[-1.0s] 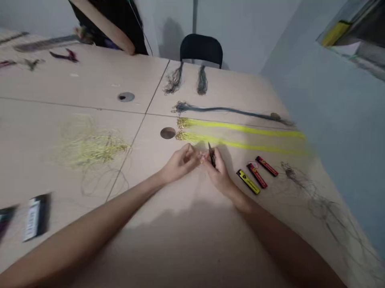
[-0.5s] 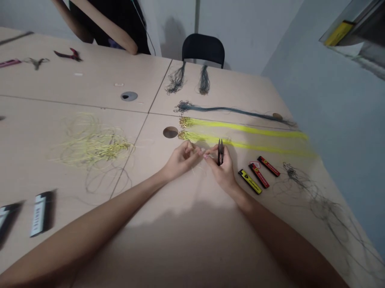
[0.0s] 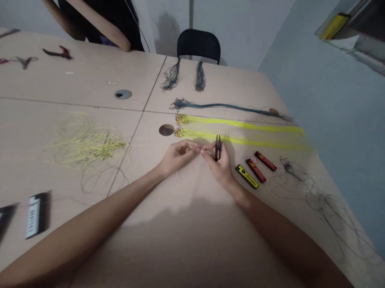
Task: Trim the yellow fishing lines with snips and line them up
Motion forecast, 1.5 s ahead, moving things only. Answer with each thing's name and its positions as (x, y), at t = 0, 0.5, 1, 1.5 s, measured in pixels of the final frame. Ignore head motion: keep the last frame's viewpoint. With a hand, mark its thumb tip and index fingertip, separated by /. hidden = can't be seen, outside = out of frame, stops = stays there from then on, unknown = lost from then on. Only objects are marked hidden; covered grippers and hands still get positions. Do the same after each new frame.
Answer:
black thread snips: (218, 148) (222, 146) (207, 156) (208, 154)
left hand: (201, 149)/(199, 150) (200, 148)/(192, 155) (199, 145)/(196, 152) (200, 147)/(197, 153)
right hand: (202, 150)/(212, 148) (205, 148)/(214, 146) (204, 147)/(201, 160) (204, 146)/(196, 145)

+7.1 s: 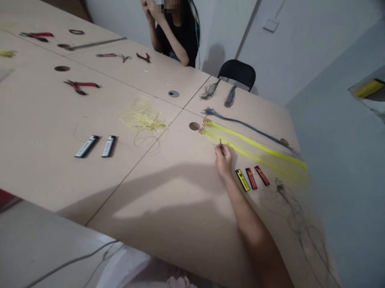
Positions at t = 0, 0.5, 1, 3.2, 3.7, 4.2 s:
black thread snips: (221, 147) (222, 148) (222, 148) hidden (280, 152) (217, 153)

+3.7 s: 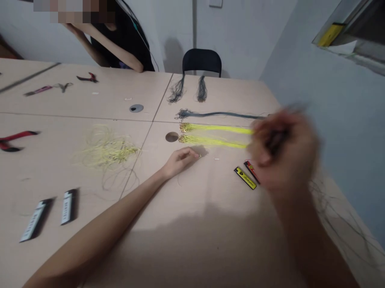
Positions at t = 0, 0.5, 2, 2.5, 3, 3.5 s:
black thread snips: (277, 140) (206, 160) (205, 161) (205, 163) (205, 162) (212, 154)
right hand: (252, 120)/(239, 140) (204, 151)/(199, 158) (202, 153)/(199, 165) (200, 156)/(199, 161) (199, 156)/(200, 160) (197, 158)/(205, 153)

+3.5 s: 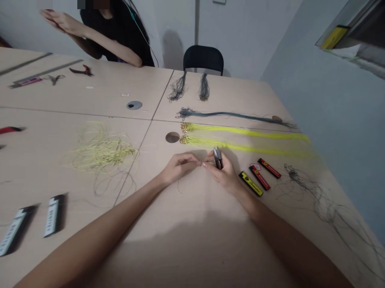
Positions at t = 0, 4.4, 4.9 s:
black thread snips: (218, 158) (209, 180) (208, 180)
left hand: (199, 163)/(199, 167) (80, 202)/(80, 188) unknown
right hand: (202, 163)/(209, 156) (198, 182)/(201, 184) (197, 182)/(200, 183)

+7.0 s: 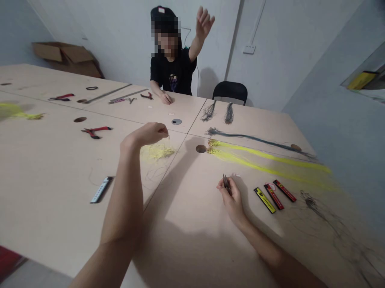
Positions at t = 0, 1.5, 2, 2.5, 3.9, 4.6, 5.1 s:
black thread snips: (227, 185) (204, 148) (249, 130) outside (245, 166) stops
yellow fishing line with swivel: (168, 139) (181, 151) (191, 137) (233, 124) (231, 165) stops
left hand: (169, 136)/(169, 136) (167, 170)/(179, 148) (160, 178)/(169, 144) (162, 132)/(160, 130) (231, 167)/(227, 171) stops
right hand: (219, 185)/(220, 187) (189, 148)/(199, 150) (227, 129)/(239, 131) (337, 120)/(364, 135) (233, 164)/(238, 164) (231, 165)/(236, 164) (230, 165)/(235, 165)

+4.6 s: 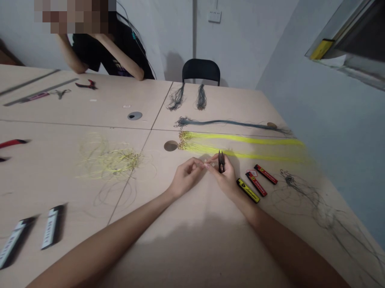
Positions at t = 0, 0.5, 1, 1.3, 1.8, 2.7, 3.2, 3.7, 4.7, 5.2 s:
black thread snips: (221, 162) (222, 161) (220, 161) (222, 160) (208, 171) (210, 172) (211, 171) (210, 170) (212, 171) (217, 164)
right hand: (206, 164)/(213, 160) (205, 163)/(212, 160) (204, 165)/(212, 161) (207, 162)/(214, 159) (208, 163)/(204, 175) (208, 163)/(208, 173) (208, 162)/(208, 172) (208, 162)/(207, 174) (208, 162)/(209, 173) (206, 164)/(207, 164)

